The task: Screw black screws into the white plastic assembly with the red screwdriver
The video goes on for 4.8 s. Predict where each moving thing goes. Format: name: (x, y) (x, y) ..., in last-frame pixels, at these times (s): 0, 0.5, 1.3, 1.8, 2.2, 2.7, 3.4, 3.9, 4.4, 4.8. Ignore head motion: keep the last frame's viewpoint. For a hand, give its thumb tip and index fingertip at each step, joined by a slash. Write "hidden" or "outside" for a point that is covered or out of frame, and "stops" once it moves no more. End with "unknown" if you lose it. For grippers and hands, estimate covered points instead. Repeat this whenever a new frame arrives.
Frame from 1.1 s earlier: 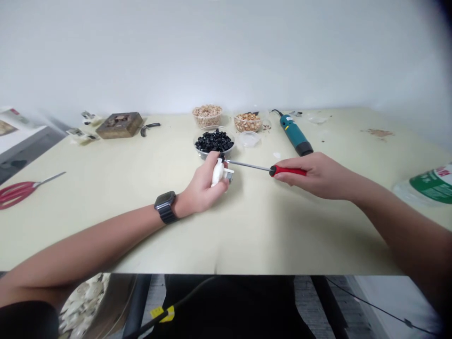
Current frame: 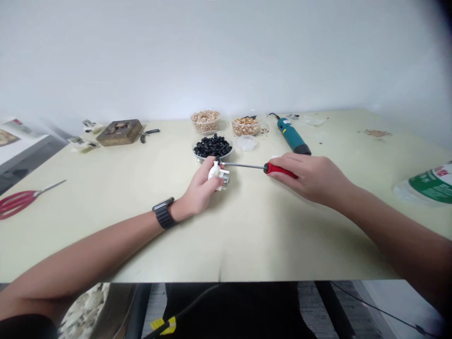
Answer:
red-handled screwdriver: (266, 168) (270, 177) (269, 174) (269, 174) (268, 167) (268, 179) (267, 176) (267, 172) (266, 171) (267, 175)
left hand: (223, 178)/(221, 173) (228, 187)/(225, 170) (225, 182)/(224, 164) (227, 183)/(224, 166) (224, 177)/(222, 169) (226, 187)/(225, 172) (226, 183)/(224, 171) (234, 184)/(227, 173) (231, 178)/(226, 176) (227, 183)/(224, 179)
right hand: (273, 174)/(270, 172) (273, 191)/(277, 181) (271, 187)/(275, 180) (273, 177)/(274, 184) (273, 174)/(270, 171) (269, 180)/(271, 192) (269, 180)/(271, 185) (270, 179)/(269, 175) (272, 177)/(268, 173) (270, 182)/(270, 182)

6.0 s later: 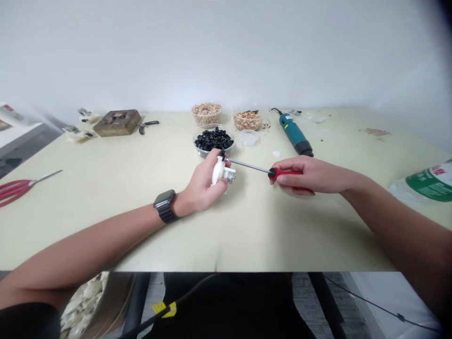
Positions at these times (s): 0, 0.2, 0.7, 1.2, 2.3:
red-handled screwdriver: (272, 173) (271, 156) (272, 152) (275, 155) (272, 159)
white plastic assembly: (220, 171) (234, 178) (258, 178) (268, 189) (267, 192)
left hand: (233, 183)/(229, 168) (251, 183)/(241, 171) (252, 183)/(248, 173) (253, 187)/(249, 187) (252, 188)/(246, 197)
right hand: (273, 182)/(275, 187) (264, 175)/(266, 171) (263, 170)/(257, 168) (270, 179)/(267, 173) (267, 184)/(265, 176)

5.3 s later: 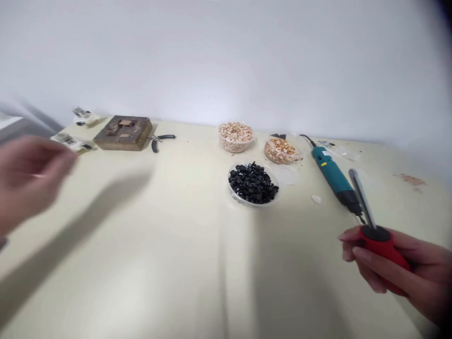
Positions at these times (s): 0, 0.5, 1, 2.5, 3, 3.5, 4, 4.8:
red-handled screwdriver: hidden (388, 235) (375, 244) (319, 225) (314, 225) stops

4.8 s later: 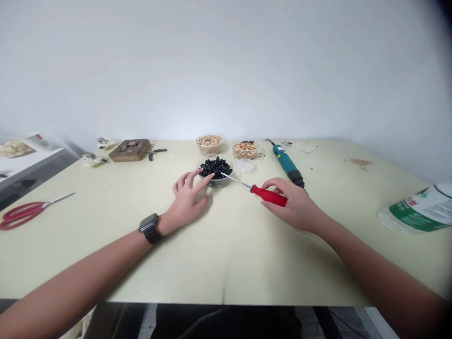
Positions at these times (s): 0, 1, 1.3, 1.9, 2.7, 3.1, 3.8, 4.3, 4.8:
red-handled screwdriver: (254, 189) (257, 183) (258, 182) (259, 181) (260, 179) (260, 178) (259, 181) (257, 183) (255, 186)
right hand: (265, 199)/(263, 192) (268, 193)/(267, 184) (267, 193)/(267, 183) (267, 192)/(266, 184) (268, 190)/(268, 181) (269, 189)/(269, 181) (268, 191)/(267, 183) (268, 193)/(265, 184) (265, 197)/(263, 187)

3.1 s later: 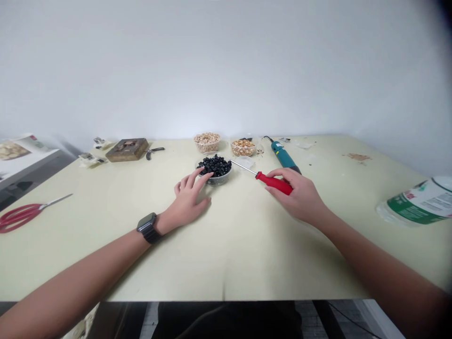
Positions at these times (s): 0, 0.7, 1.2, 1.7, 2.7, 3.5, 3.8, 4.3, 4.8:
red-handled screwdriver: (259, 175) (258, 178) (256, 180) (254, 183) (253, 177) (257, 170) (250, 174) (244, 179) (243, 179)
right hand: (268, 186)/(268, 178) (268, 188)/(266, 179) (267, 189)/(264, 180) (264, 194)/(262, 184) (273, 180)/(279, 173) (277, 173)/(283, 163) (266, 183)/(272, 169) (257, 196)/(256, 183) (257, 196)/(253, 184)

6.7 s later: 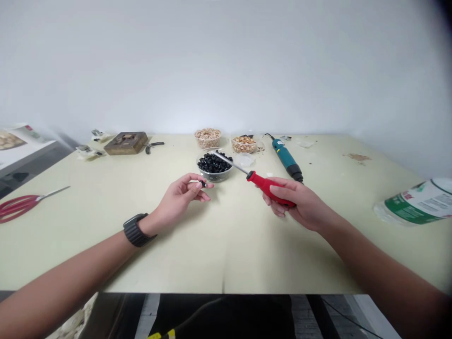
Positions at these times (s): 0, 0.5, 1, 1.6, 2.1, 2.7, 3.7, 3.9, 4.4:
red-handled screwdriver: (252, 177) (249, 187) (249, 192) (249, 193) (248, 194) (245, 200) (246, 203) (245, 202) (242, 200)
left hand: (206, 182)/(204, 183) (202, 180)/(201, 186) (204, 181)/(202, 184) (205, 183)/(205, 185) (208, 186)/(207, 184) (206, 188)/(204, 190) (203, 190)/(204, 196) (204, 188)/(201, 194) (206, 184)/(200, 195)
right hand: (267, 186)/(264, 194) (260, 195)/(258, 196) (259, 199)/(256, 194) (258, 200)/(257, 196) (258, 200)/(256, 198) (256, 204)/(256, 213) (256, 203)/(257, 217) (253, 203)/(255, 216) (250, 212)/(250, 203)

